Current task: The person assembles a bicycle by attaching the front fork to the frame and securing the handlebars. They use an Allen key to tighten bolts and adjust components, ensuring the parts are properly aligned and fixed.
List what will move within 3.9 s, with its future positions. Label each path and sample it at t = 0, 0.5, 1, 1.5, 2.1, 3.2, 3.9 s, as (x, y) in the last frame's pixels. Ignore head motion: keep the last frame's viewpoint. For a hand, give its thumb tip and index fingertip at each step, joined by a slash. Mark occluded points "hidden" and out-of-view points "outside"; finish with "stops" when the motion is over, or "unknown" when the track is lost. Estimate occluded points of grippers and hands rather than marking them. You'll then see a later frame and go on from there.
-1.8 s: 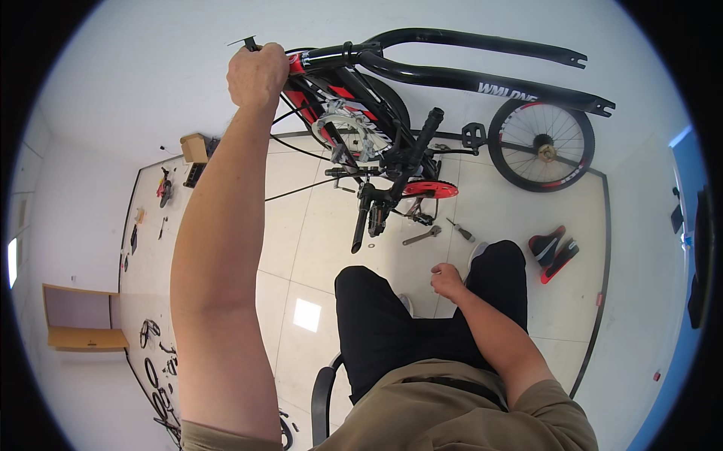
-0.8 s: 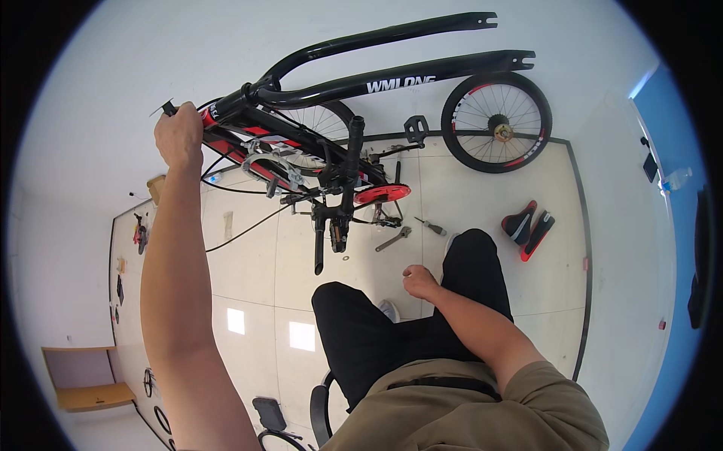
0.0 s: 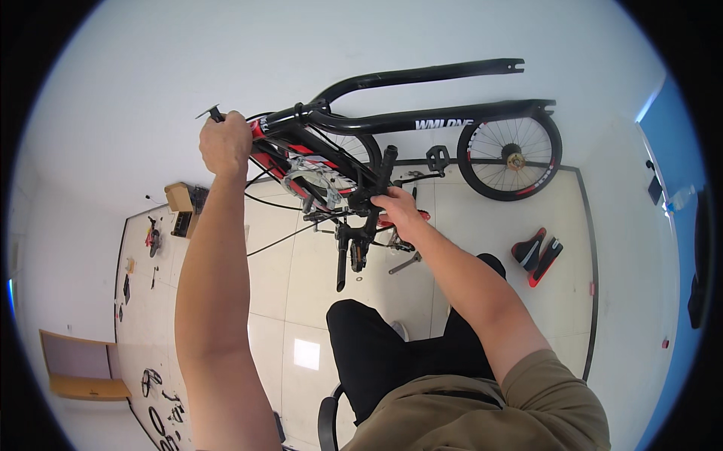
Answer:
black and red bicycle frame with fork: (316, 142) (318, 142) (318, 135) (318, 130) (318, 130) (322, 128) (325, 127)
black handlebar with stem and brake levers: (367, 229) (372, 231) (367, 228) (384, 225) (374, 229) (361, 224) (352, 231)
left hand: (231, 117)/(229, 125) (230, 118)/(229, 125) (233, 116)/(232, 121) (240, 110)/(240, 113) (239, 110)/(239, 116) (234, 106)/(235, 109) (245, 95)/(244, 101)
right hand: (373, 196)/(374, 196) (375, 213)/(374, 205) (367, 212)/(368, 198) (385, 204)/(387, 195) (375, 220)/(377, 205) (376, 222)/(373, 189) (381, 233)/(378, 198)

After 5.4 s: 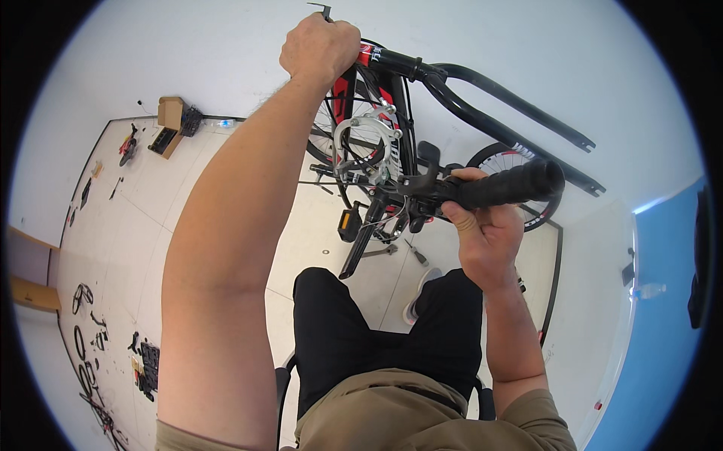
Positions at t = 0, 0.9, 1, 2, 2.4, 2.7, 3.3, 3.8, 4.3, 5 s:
black and red bicycle frame with fork: (400, 92) (398, 92) (397, 91) (400, 105) (407, 108) (389, 103) (366, 105) (358, 110) (361, 108) (387, 100)
black handlebar with stem and brake levers: (407, 203) (379, 197) (379, 197) (347, 172) (351, 174) (331, 181) stops
left hand: (336, 29)/(328, 35) (340, 24)/(332, 33) (340, 24)/(331, 32) (342, 20)/(333, 32) (344, 20)/(334, 31) (331, 21)/(320, 31) (308, 23)/(297, 35) (306, 16)/(295, 27) (310, 17)/(298, 29) (323, 19)/(306, 27)
right hand: (444, 206)/(454, 179) (394, 185)/(398, 173) (391, 184)/(395, 172) (348, 152)/(358, 150) (376, 157)/(372, 159) (372, 197)/(374, 190) (396, 286)/(392, 280) (383, 284)/(379, 279) (382, 284)/(377, 278) (393, 287)/(388, 281)

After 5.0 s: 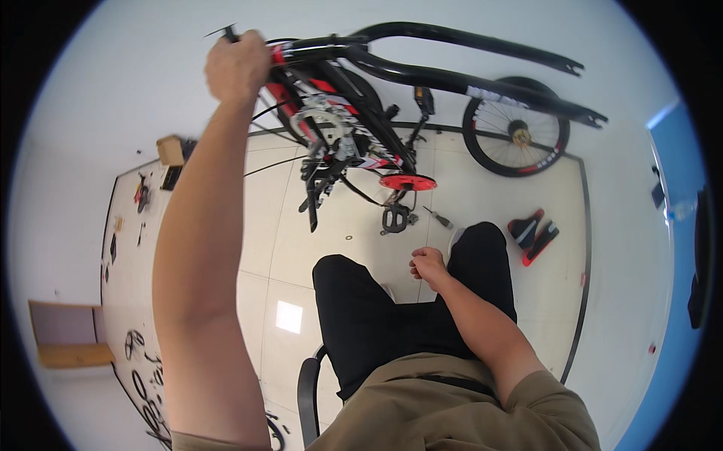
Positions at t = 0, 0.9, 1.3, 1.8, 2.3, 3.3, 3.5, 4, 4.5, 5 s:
black and red bicycle frame with fork: (345, 85) (333, 81) (329, 76) (338, 75) (340, 92) (318, 114) (314, 115) (321, 125) (332, 83) (407, 47)
left hand: (247, 37)/(239, 48) (247, 43)/(242, 54) (252, 41)/(244, 60) (246, 48)/(255, 55) (242, 52)/(252, 51) (233, 52)/(233, 67) (236, 44)/(233, 66) (247, 52)/(249, 55) (280, 20)/(252, 22) (366, 137)/(370, 125)
right hand: (417, 260)/(411, 254) (418, 258)/(413, 254) (418, 258)/(413, 253) (416, 258)/(411, 252) (412, 258)/(406, 253) (415, 257)/(410, 253) (415, 252)/(411, 247) (566, 163)/(526, 131) (442, 248)/(421, 161) (460, 170)/(457, 111)

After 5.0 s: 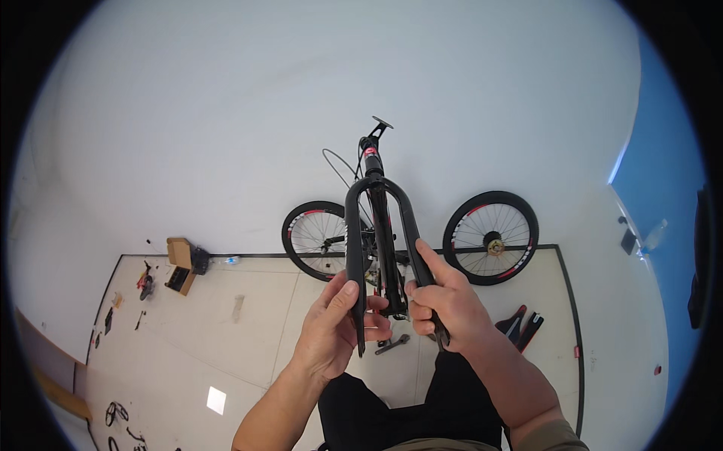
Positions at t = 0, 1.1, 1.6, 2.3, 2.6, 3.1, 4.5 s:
black and red bicycle frame with fork: (378, 209) (405, 239) (391, 244) (382, 236) (383, 251) (353, 264) (339, 253)
left hand: (350, 282)/(356, 268) (359, 295)/(381, 298) (331, 306)/(352, 308) (352, 299)/(345, 299) (348, 328)/(345, 321) (315, 335)/(325, 321) (289, 292)/(293, 283)
right hand: (418, 297)/(420, 250) (425, 309)/(415, 272) (401, 321)/(391, 286) (389, 334)/(382, 295) (391, 319)/(399, 288) (363, 312)/(364, 298) (304, 307)/(306, 282)

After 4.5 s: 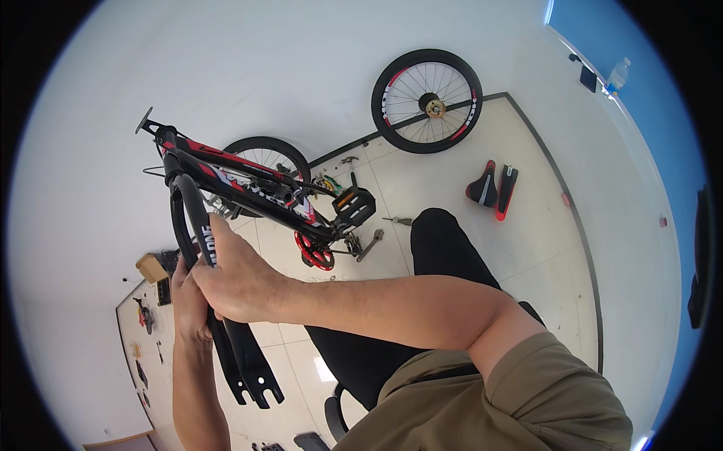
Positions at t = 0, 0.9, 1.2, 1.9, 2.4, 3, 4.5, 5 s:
black and red bicycle frame with fork: (226, 187) (230, 177) (230, 182) (230, 181) (228, 181) (244, 188) (248, 187) (239, 185)
right hand: (203, 265)/(201, 237) (240, 229)/(234, 225) (369, 196)/(371, 189) (345, 225)/(344, 220) (365, 256)/(374, 248) (375, 270)/(381, 263) (381, 278)/(370, 277) (380, 278)/(370, 274)

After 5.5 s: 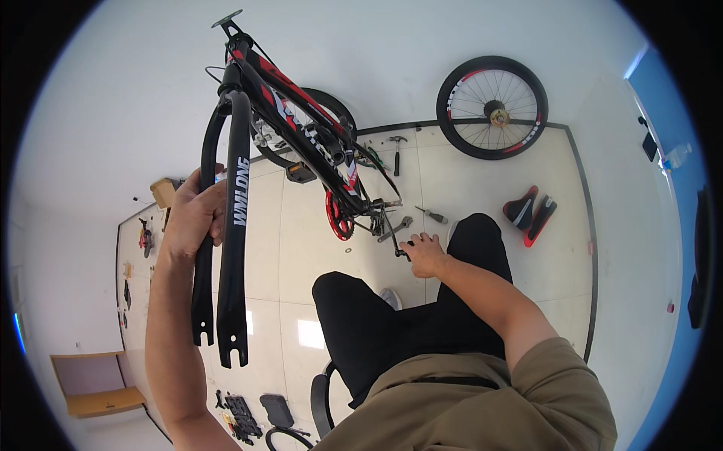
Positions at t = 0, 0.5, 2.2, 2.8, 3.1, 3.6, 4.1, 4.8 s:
black and red bicycle frame with fork: (282, 126) (266, 130) (221, 139) (219, 141) (219, 147) (213, 151) (223, 164) (254, 189)
left hand: (226, 183)/(224, 173) (234, 178)/(226, 182) (252, 266)/(209, 200) (257, 264)/(216, 199) (254, 255)/(247, 212) (258, 261)/(253, 221) (281, 303)/(267, 277) (206, 226)/(205, 194)
right hand: (418, 265)/(403, 246) (331, 208)/(312, 213) (276, 191)/(268, 194) (281, 184)/(282, 196) (316, 174)/(298, 182) (330, 247)/(298, 229) (311, 223)/(289, 235) (286, 188)/(263, 198)

